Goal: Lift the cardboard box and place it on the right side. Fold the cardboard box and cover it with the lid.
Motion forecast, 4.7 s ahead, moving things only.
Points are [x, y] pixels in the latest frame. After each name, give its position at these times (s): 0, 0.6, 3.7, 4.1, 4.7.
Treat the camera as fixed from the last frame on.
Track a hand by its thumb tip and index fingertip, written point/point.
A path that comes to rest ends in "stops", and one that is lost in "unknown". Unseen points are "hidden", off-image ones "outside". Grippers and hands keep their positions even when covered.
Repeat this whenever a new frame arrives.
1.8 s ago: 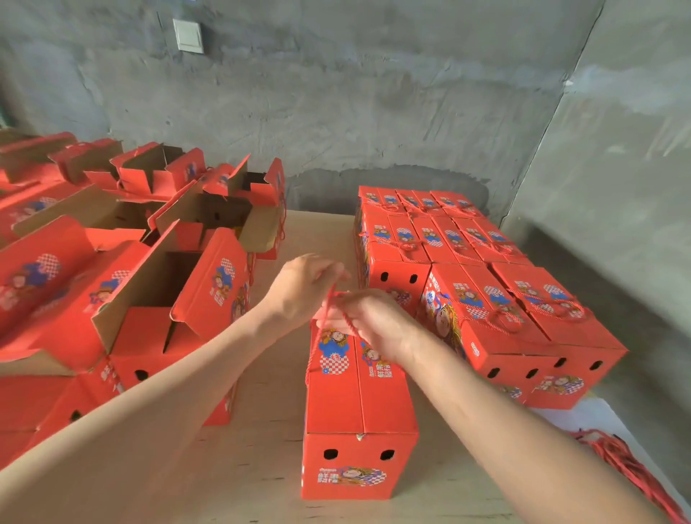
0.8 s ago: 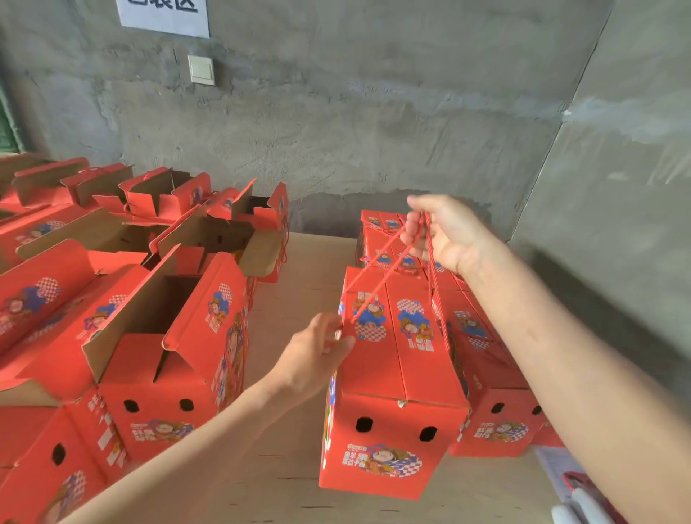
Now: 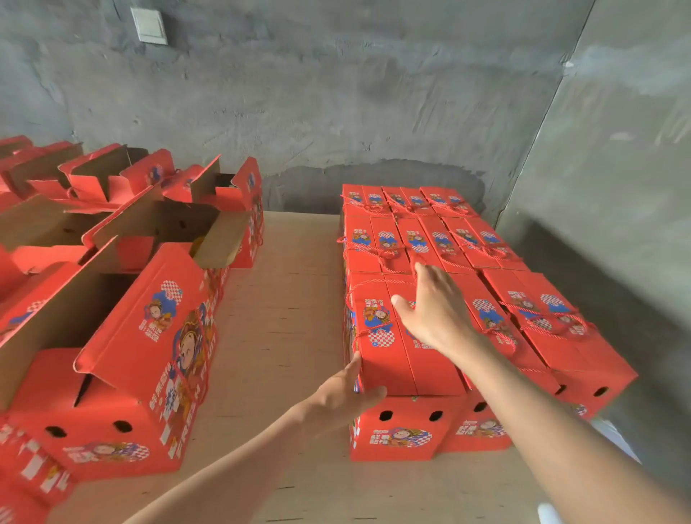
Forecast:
red cardboard fruit box: [402, 373] [394, 375] [383, 373] stops
red cardboard fruit box: [119, 367] [119, 367] hidden [202, 461] [204, 462]
left hand: [384, 388]/[373, 347] [336, 383]/[322, 398] unknown
right hand: [395, 291]/[415, 270] [352, 339]/[358, 309] unknown

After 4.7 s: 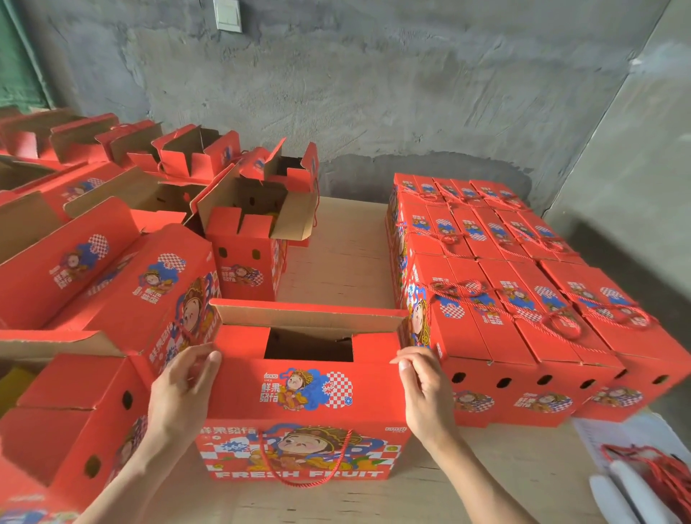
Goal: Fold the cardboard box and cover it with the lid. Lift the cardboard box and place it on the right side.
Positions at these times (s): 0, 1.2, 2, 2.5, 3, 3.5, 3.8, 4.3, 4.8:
red cardboard fruit box: [306, 398] [305, 406] [304, 406] [305, 404] [305, 404] [304, 403] [305, 404] [306, 380] [308, 392]
left hand: [214, 352]/[221, 349] [252, 373]/[229, 311] [266, 358]/[269, 314] [310, 362]/[279, 322] [307, 363]/[292, 312] [302, 347]/[294, 308] [309, 371]/[309, 333] [278, 327]/[267, 301] [278, 342]/[280, 334]
right hand: [406, 359]/[394, 366] [375, 382]/[379, 342] [382, 355]/[370, 328] [379, 355]/[370, 329] [379, 355]/[367, 330] [375, 365]/[366, 332] [361, 360]/[343, 337] [342, 385]/[350, 333] [293, 438]/[341, 357]

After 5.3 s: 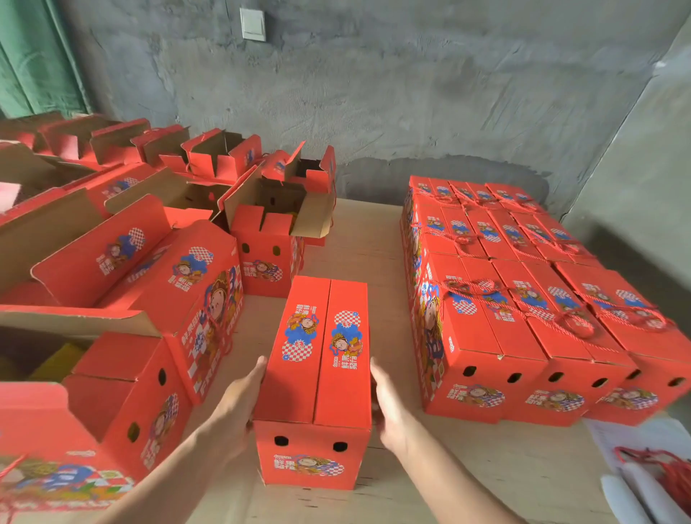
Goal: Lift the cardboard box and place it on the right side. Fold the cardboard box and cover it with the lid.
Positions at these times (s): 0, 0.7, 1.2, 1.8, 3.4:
red cardboard fruit box: [317, 378] [312, 390] [345, 334] [360, 304] [390, 209]
left hand: [268, 360]/[285, 389] [303, 255]/[294, 287] [282, 280]/[296, 275] [339, 323]/[341, 283] [308, 221]/[306, 213]
right hand: [365, 352]/[350, 363] [306, 283]/[290, 290] [334, 168]/[329, 176] [381, 226]/[374, 232] [386, 228]/[385, 200]

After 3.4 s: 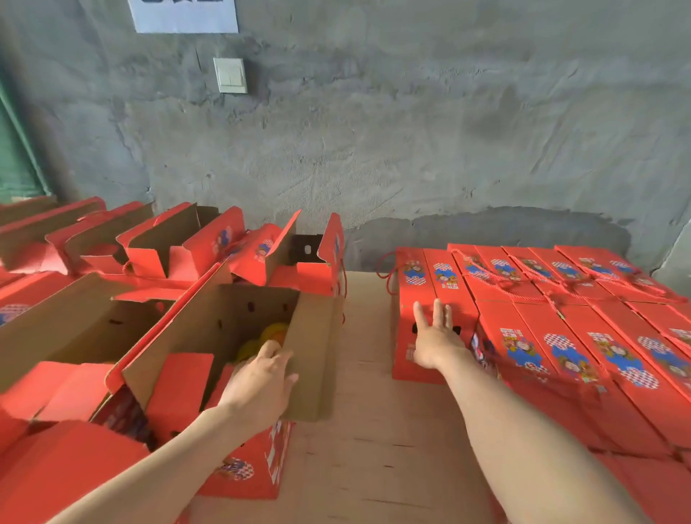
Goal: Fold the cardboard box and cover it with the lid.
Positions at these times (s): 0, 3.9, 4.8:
red cardboard fruit box: [432, 311] [468, 420] [468, 420]
right hand: [429, 346]/[422, 298] outside outside

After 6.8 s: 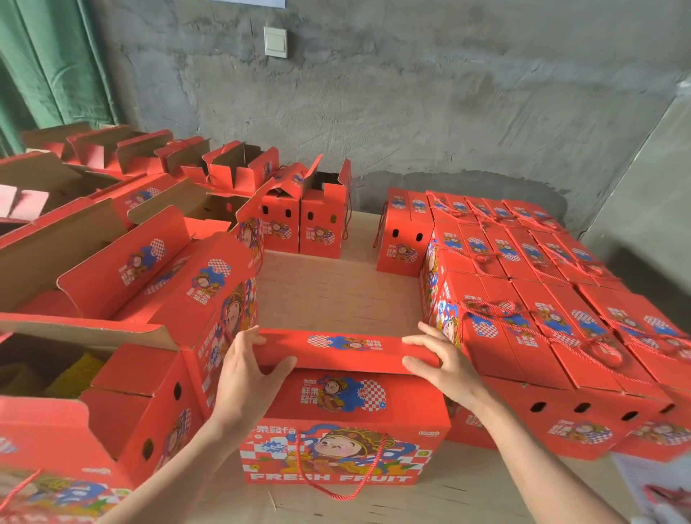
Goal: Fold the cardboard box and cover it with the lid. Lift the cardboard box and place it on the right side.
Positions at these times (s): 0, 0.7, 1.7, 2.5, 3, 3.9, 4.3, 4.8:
red cardboard fruit box: [341, 408] [338, 408] [338, 408] [339, 408] [338, 407] [339, 405] [338, 385] [349, 396]
left hand: [291, 354]/[266, 336] [303, 362]/[304, 319] [336, 367]/[321, 323] [330, 369]/[327, 320] [320, 366]/[328, 322] [349, 380]/[345, 339] [327, 340]/[345, 323] [366, 343]/[359, 313]
right hand: [398, 360]/[397, 342] [397, 364]/[387, 337] [396, 365]/[382, 341] [352, 366]/[344, 332] [358, 367]/[343, 334] [378, 355]/[364, 329] [377, 364]/[371, 335] [357, 381]/[376, 348]

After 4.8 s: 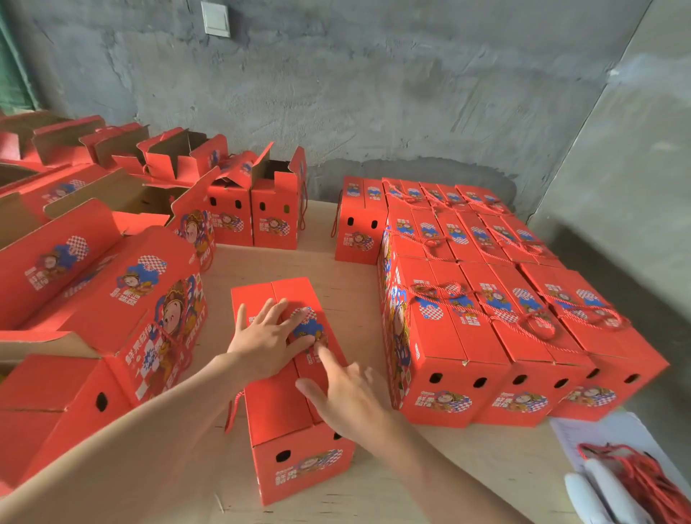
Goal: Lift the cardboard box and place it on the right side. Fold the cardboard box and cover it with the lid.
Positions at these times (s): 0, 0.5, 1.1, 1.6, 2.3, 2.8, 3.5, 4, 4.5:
red cardboard fruit box: [294, 389] [297, 385] [294, 390] [282, 391] [302, 365] [332, 345] [344, 300] [363, 257] [363, 243]
left hand: [312, 334]/[306, 304] [234, 394]/[239, 415] [245, 361]/[246, 351] [208, 272]/[225, 282] [264, 312]/[276, 304] [321, 339]/[314, 316] [311, 307]/[327, 298] [324, 287]/[341, 256] [327, 263]/[344, 239]
right hand: [298, 373]/[321, 339] [329, 325]/[329, 327] [265, 296]/[254, 302] [285, 260]/[276, 263] [330, 211]/[322, 211] [349, 297]/[375, 276] [346, 316]/[335, 288] [362, 281]/[352, 250] [362, 252]/[354, 231]

